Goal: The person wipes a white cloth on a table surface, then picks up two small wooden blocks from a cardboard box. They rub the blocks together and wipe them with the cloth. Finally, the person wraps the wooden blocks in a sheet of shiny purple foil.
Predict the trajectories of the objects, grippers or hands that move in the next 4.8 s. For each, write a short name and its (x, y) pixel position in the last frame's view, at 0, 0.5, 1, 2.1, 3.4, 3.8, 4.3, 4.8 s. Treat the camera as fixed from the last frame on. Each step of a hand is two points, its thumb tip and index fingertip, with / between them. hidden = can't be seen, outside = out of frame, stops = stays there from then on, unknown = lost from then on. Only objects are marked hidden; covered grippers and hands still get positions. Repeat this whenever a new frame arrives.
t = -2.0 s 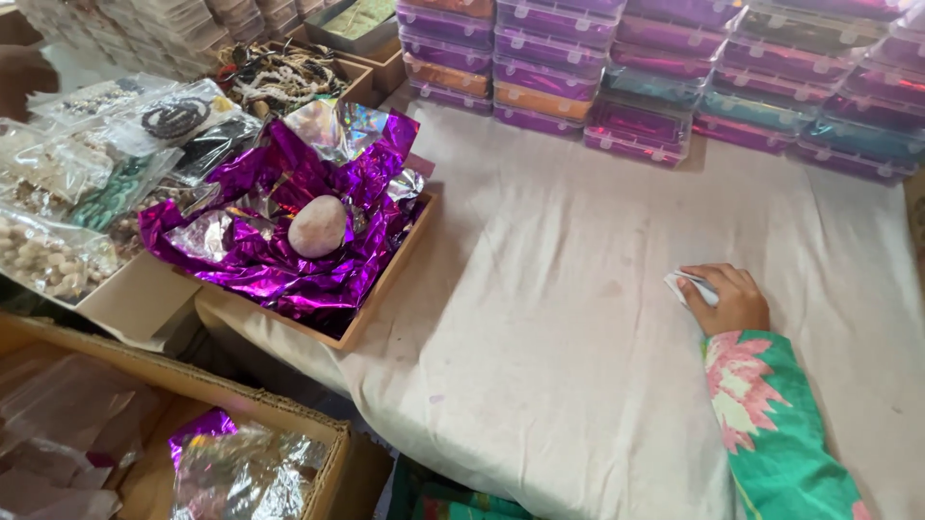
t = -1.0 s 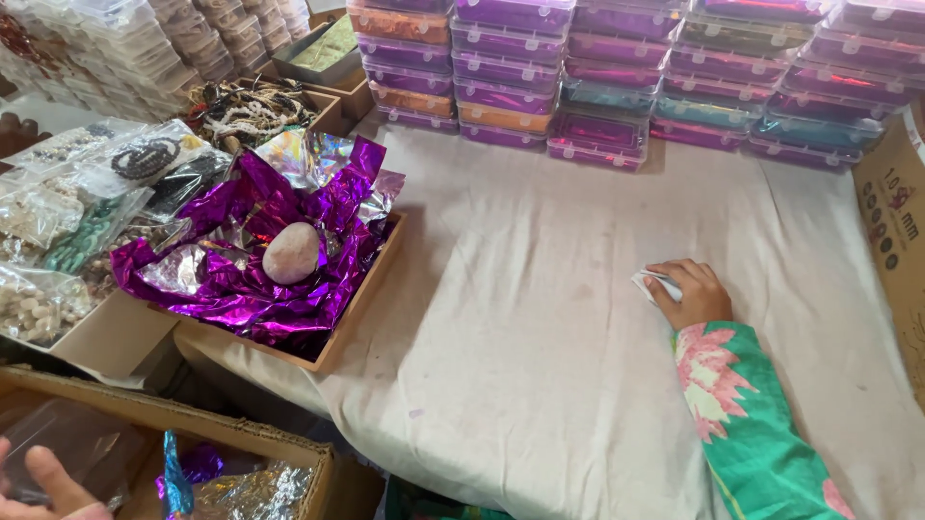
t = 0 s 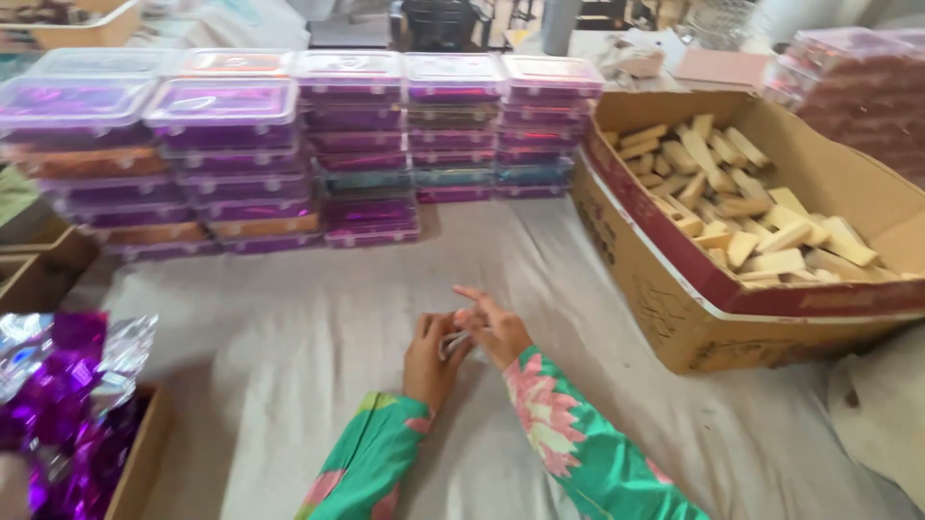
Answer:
small white cloth: (455, 341) (498, 338) (496, 342) (504, 346) (484, 348) (509, 338) (496, 328) (457, 358)
small wooden block: hidden hidden hidden (757, 209) hidden (464, 354) (462, 354) (477, 344)
small wooden block: hidden hidden hidden (758, 169) (401, 346) stops
left hand: (472, 342)/(461, 319) (474, 351)/(486, 331) (473, 358)/(483, 336) (480, 362)/(491, 340) (482, 356)/(474, 341) (471, 317)/(468, 298) (450, 375)/(449, 355) (449, 385)/(438, 328)
right hand: (462, 316)/(459, 293) (723, 158)/(755, 119) (757, 257)/(798, 239) (763, 235)/(776, 165) (500, 335)/(481, 329) (511, 334)/(510, 319) (503, 336)/(506, 316) (480, 379)/(465, 360)

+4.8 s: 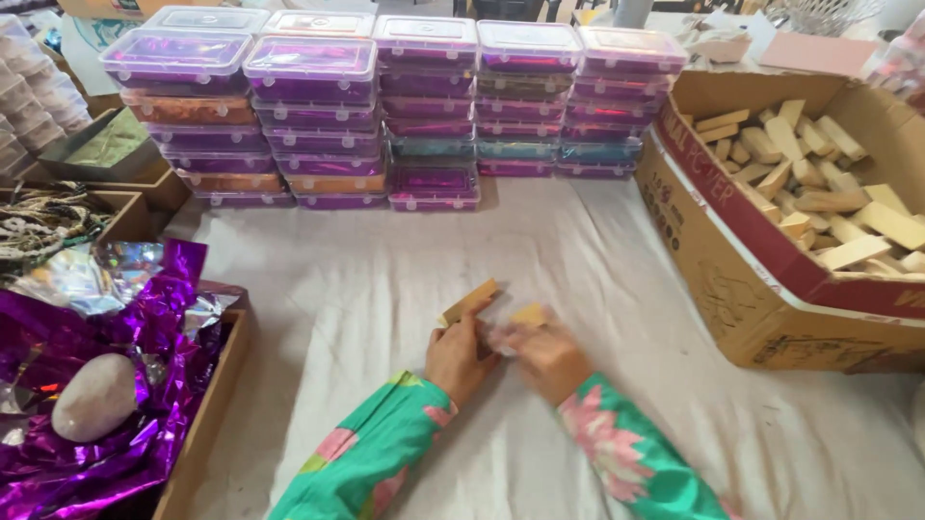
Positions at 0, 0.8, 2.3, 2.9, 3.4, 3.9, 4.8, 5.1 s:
small white cloth: (499, 332) (549, 312) (493, 339) (524, 320) (531, 314) (530, 312) (510, 314) (495, 335)
small wooden block: (520, 319) (512, 330) (522, 327) (505, 335) (510, 333) (509, 332) (504, 334) (522, 324)
right hand: (521, 354)/(507, 335) (547, 338)/(534, 320) (514, 366)/(501, 351) (536, 344)/(522, 328) (539, 338)/(524, 319) (542, 338)/(524, 318) (533, 341)/(519, 324) (514, 362)/(500, 345)

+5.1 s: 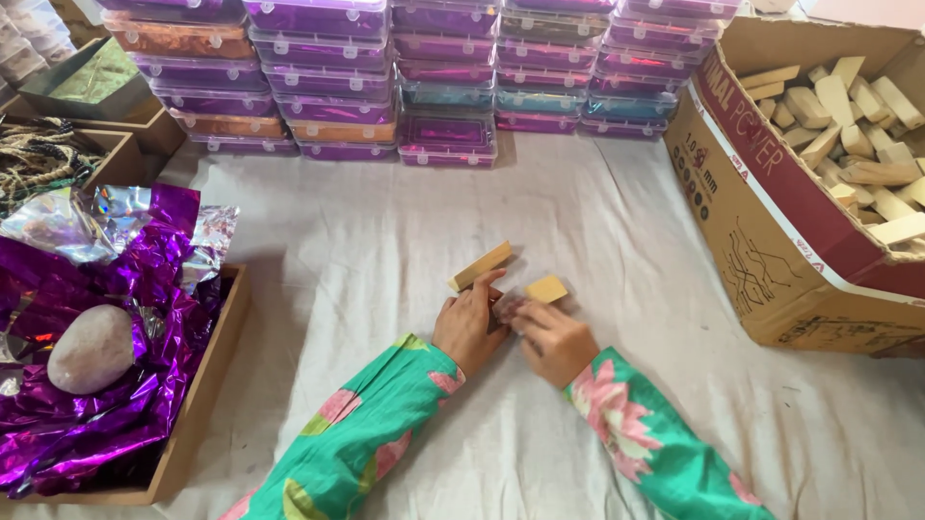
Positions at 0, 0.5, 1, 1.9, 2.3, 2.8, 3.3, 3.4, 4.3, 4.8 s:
small white cloth: (507, 305) (507, 307) (522, 293) (540, 284) (518, 303) (514, 303) (525, 294) (546, 282) (524, 291) (527, 290)
small wooden block: (536, 295) (536, 295) (525, 295) (517, 304) (526, 299) (528, 297) (520, 302) stops
left hand: (507, 328)/(500, 272) (508, 330)/(504, 275) (506, 325)/(505, 269) (504, 325)/(484, 260) (504, 325)/(484, 261) (503, 325)/(486, 262) (506, 325)/(490, 263) stops
right hand: (527, 334)/(512, 315) (531, 333)/(514, 317) (542, 320)/(520, 296) (554, 310)/(536, 287) (535, 325)/(519, 310) (533, 326)/(514, 307) (542, 321)/(524, 302) (560, 308)/(541, 287) (540, 319)/(525, 301) (541, 319)/(526, 301)

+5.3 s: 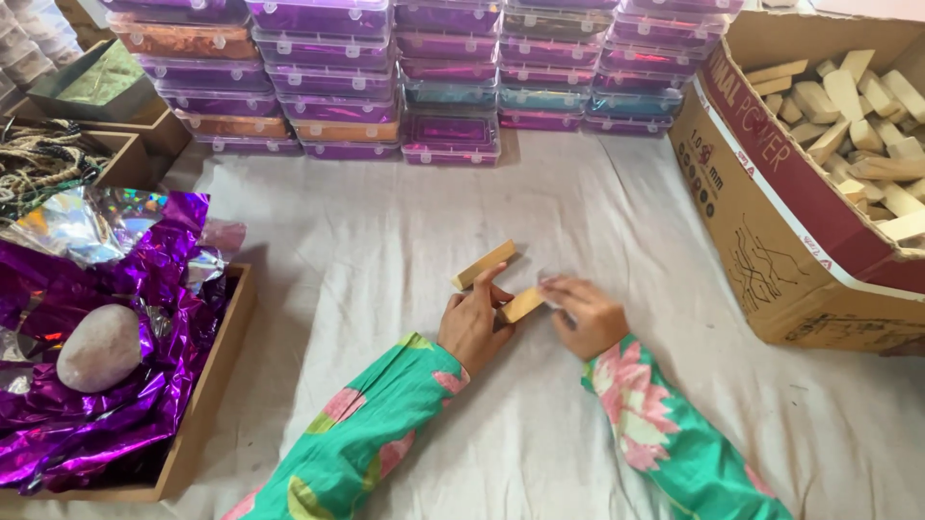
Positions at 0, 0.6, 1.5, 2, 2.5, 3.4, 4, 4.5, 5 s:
small white cloth: (546, 285) (553, 280) (526, 301) (516, 304) (515, 303) (528, 301) (519, 300) (525, 294) (533, 289)
small wooden block: (525, 302) (527, 302) (545, 291) (545, 295) (549, 296) (542, 295) (547, 292) (545, 293) (540, 297)
left hand: (510, 327)/(500, 265) (511, 324)/(502, 266) (531, 338)/(523, 283) (514, 327)/(511, 280) (513, 325)/(507, 275) (514, 323)/(503, 270) (513, 321)/(502, 270) (513, 325)/(507, 273) (515, 325)/(507, 277)
right hand: (559, 310)/(541, 289) (565, 309)/(549, 287) (545, 327)/(529, 309) (536, 338)/(520, 320) (536, 337)/(518, 317) (543, 328)/(529, 306) (538, 327)/(516, 309) (545, 325)/(526, 305) (547, 320)/(530, 299)

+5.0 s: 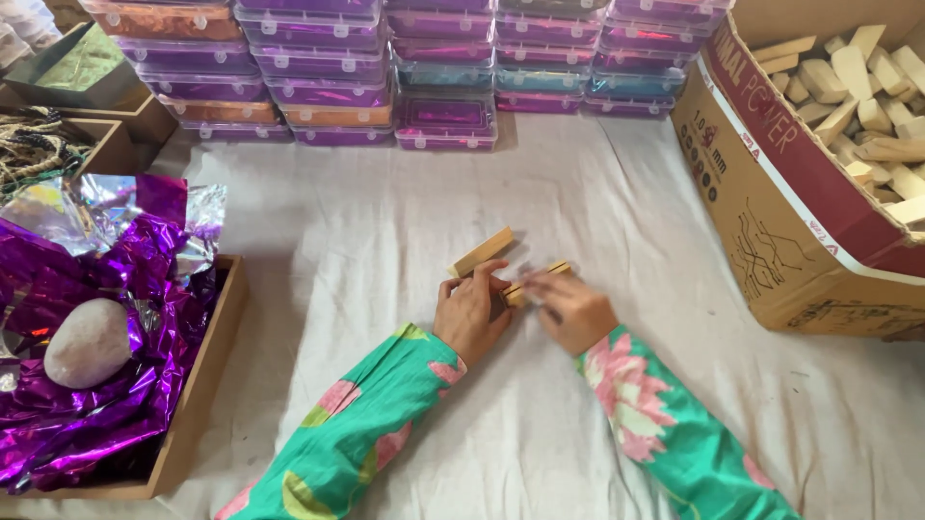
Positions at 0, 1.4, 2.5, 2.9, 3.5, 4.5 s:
small white cloth: (528, 276) (531, 273) (537, 273) (562, 268) (535, 271) (541, 274)
left hand: (510, 312)/(501, 264) (509, 312)/(503, 265) (511, 313)/(507, 266) (513, 311)/(506, 285) (508, 306)/(487, 270) (513, 317)/(498, 248)
right hand: (543, 307)/(525, 286) (550, 304)/(531, 284) (553, 303)/(538, 284) (575, 286)/(558, 266) (550, 299)/(531, 278) (555, 300)/(535, 276)

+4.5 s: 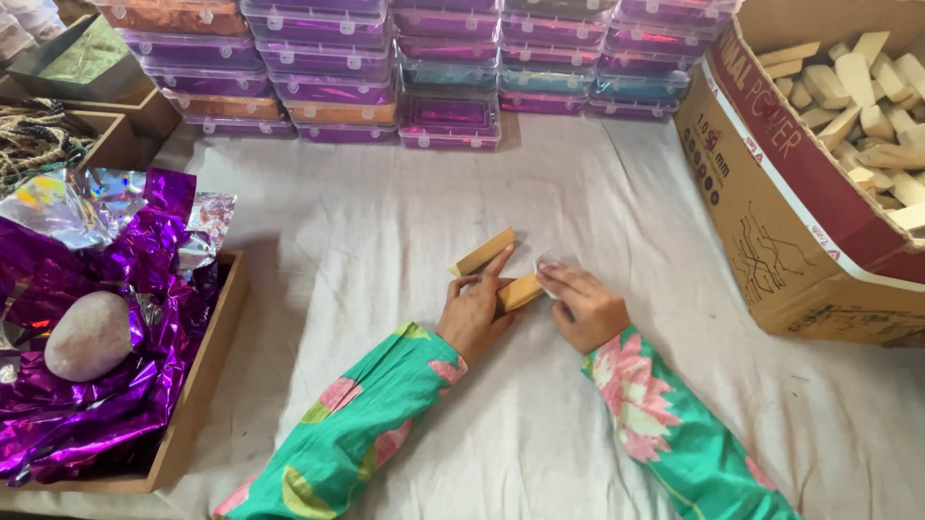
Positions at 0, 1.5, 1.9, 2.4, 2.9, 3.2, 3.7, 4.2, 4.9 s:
small white cloth: (545, 274) (534, 277) (549, 267) (546, 267) (540, 267) (540, 264) (552, 269) (555, 266) (517, 284)
small wooden block: (522, 290) (531, 280) (527, 284) (527, 287) (525, 284) (522, 285) (523, 283) (527, 282) (539, 271)
right hand: (558, 301)/(539, 276) (548, 308)/(533, 290) (558, 298)/(542, 272) (556, 298)/(537, 274) (552, 303)/(535, 279) (554, 301)/(534, 275) (562, 292)/(541, 266) (566, 293)/(546, 268) (539, 310)/(519, 292)

